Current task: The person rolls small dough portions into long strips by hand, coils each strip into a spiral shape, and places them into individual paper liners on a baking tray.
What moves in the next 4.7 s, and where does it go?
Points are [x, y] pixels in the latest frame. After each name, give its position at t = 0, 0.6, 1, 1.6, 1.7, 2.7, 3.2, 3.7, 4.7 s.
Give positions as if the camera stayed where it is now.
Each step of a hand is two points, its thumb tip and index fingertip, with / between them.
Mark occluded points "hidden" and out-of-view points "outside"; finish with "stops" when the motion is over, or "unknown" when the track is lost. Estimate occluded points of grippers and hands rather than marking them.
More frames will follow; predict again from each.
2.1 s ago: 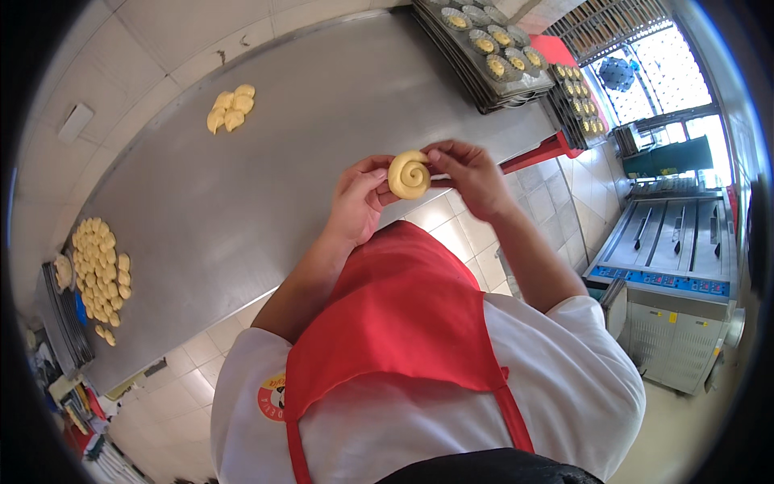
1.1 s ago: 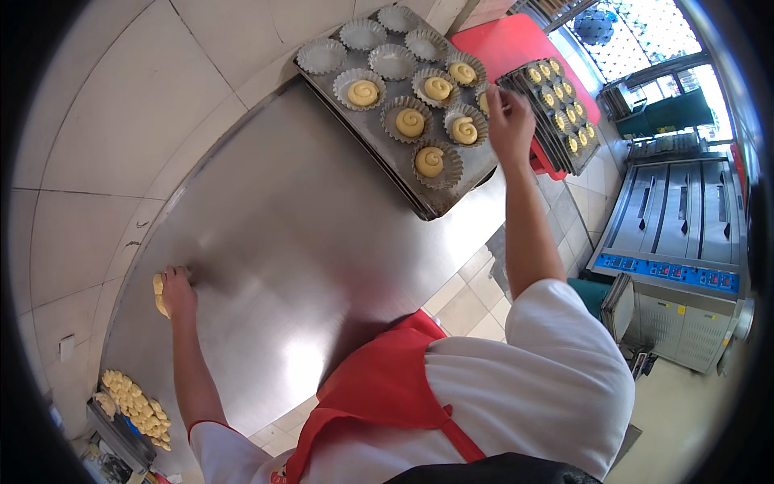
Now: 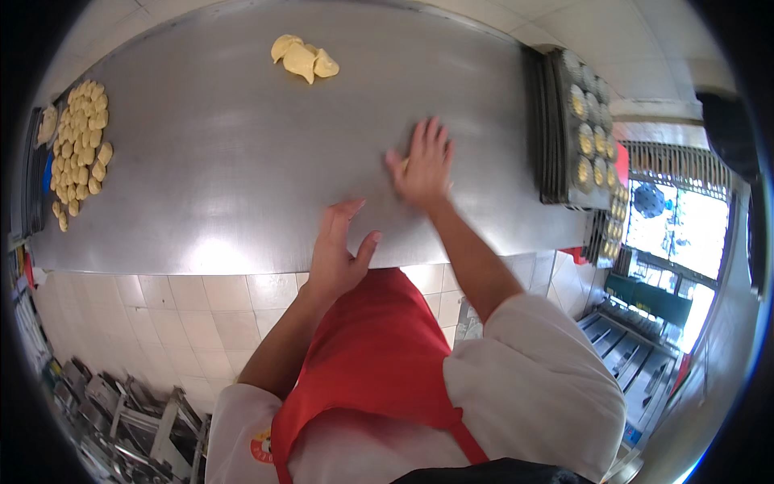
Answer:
yellow dough piece: [405, 165] [412, 173] [417, 223] [411, 208] [413, 210] [495, 249] [589, 117] [593, 108] [593, 108]
left hand: [375, 231]/[362, 199] [440, 140]/[425, 106] [413, 251]/[410, 214] [384, 245]/[383, 207] [362, 240]/[366, 214] [490, 256]/[490, 217] [572, 107]/[564, 63] [304, 76]/[291, 51] [380, 183]/[370, 128]
right hand: [395, 151]/[431, 122] [425, 152]/[446, 122] [433, 237]/[444, 198] [444, 228]/[449, 199] [468, 220]/[471, 199] [534, 261]/[526, 249] [609, 126]/[601, 117] [609, 133]/[610, 134] [392, 203]/[395, 173]

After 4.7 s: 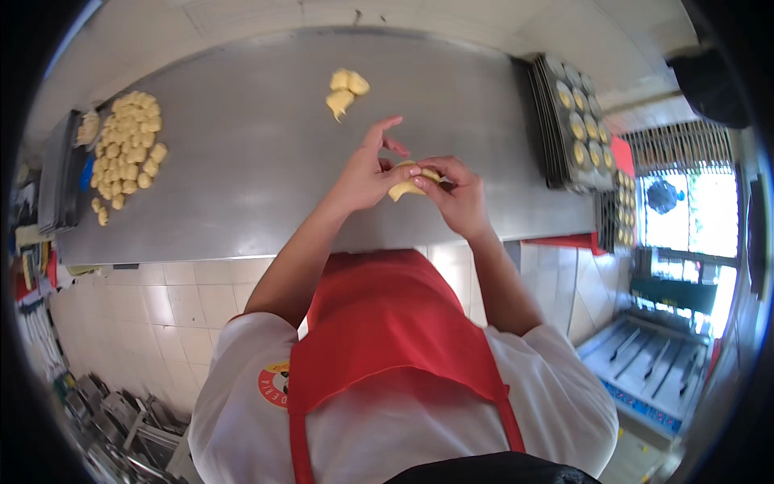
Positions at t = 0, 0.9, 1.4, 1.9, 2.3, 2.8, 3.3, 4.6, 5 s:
yellow dough piece: [414, 181] [434, 220] [427, 223] [421, 193] [441, 203] [468, 228] [487, 175] [598, 111] [598, 111]
yellow dough piece: [340, 103] [340, 103] [340, 103] [340, 103] [340, 103] [340, 103] [340, 103] [441, 214] [434, 158]
left hand: [412, 165]/[401, 127] [466, 204]/[451, 174] [429, 235]/[423, 201] [422, 199]/[411, 165] [405, 214]/[401, 202] [468, 228]/[466, 215] [530, 167]/[527, 156] [436, 218]/[438, 196] [408, 220]/[400, 196]
right hand: [422, 185]/[422, 162] [428, 211]/[443, 181] [454, 229]/[460, 195] [462, 186]/[467, 160] [491, 238]/[487, 234] [511, 231]/[507, 217] [539, 175]/[529, 166] [451, 214]/[451, 195] [430, 140]/[457, 114]

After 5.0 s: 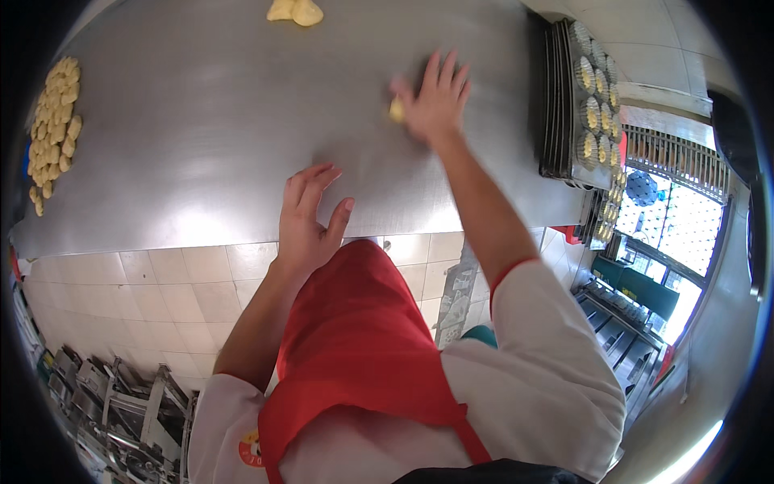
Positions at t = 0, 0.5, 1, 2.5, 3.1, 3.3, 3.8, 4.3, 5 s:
yellow dough piece: [400, 110] [408, 174] [420, 184] [480, 271] [589, 79] [626, 38] [581, 37] stops
yellow dough piece: [307, 12] [307, 12] [307, 12] [307, 12] [307, 12] [304, 14] [299, 19] [349, 147] [402, 183]
yellow dough piece: [281, 10] [281, 10] [281, 10] [281, 10] [281, 10] [274, 16] [261, 29] [325, 95] [240, 86]
left hand: [353, 201]/[343, 169] [445, 163]/[436, 123] [409, 204]/[402, 164] [462, 253]/[474, 238] [561, 54]/[550, 37] outside [262, 35]/[250, 22] [309, 85]/[313, 46] [317, 199]/[312, 167]
right hand: [397, 86]/[439, 57] [407, 168]/[418, 130] [433, 207]/[442, 168] [532, 253]/[531, 233] [603, 87]/[589, 78] [622, 44]/[618, 41] [541, 111]/[537, 106] [357, 151]/[358, 119] [392, 208]/[406, 176]

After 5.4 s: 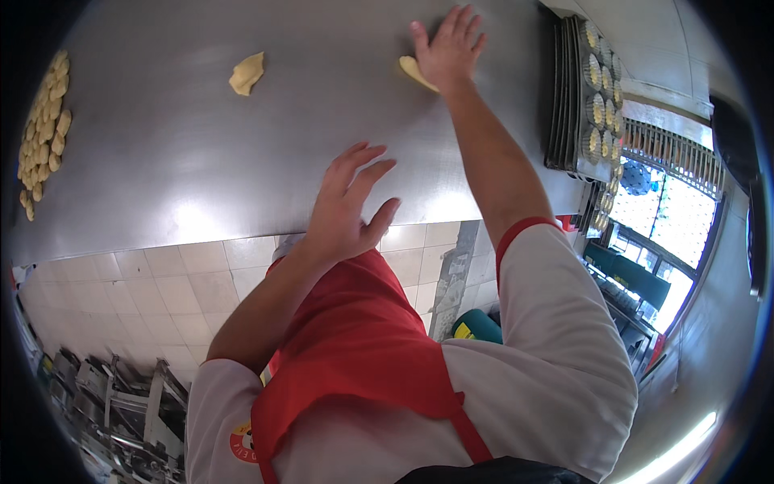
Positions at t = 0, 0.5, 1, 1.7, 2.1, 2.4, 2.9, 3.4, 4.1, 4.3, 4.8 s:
yellow dough piece: [420, 74] [395, 125] [412, 155] [409, 151] [485, 171] [466, 211] [518, 116] [599, 42] stops
yellow dough piece: [247, 73] [247, 73] [247, 73] [247, 73] [247, 73] [247, 73] [247, 73] [242, 69] [441, 175] [444, 183] [443, 156]
left hand: [392, 202]/[394, 164] [436, 94]/[421, 50] [401, 161]/[388, 120] [352, 182]/[354, 158] [453, 241]/[454, 221] [480, 248]/[484, 226] [582, 127]/[568, 101] [255, 70]/[212, 59] [406, 169]/[413, 147] [382, 186]/[383, 156] [461, 217]/[479, 177]
right hand: [408, 39]/[454, 18] [417, 85]/[451, 57] [438, 157]/[458, 121] [482, 178]/[479, 169] [573, 247]/[577, 239] [543, 244]/[543, 223] [583, 138]/[574, 122] [615, 56]/[616, 58] [420, 180]/[429, 150] [387, 196]/[411, 156] [402, 153]/[438, 120]

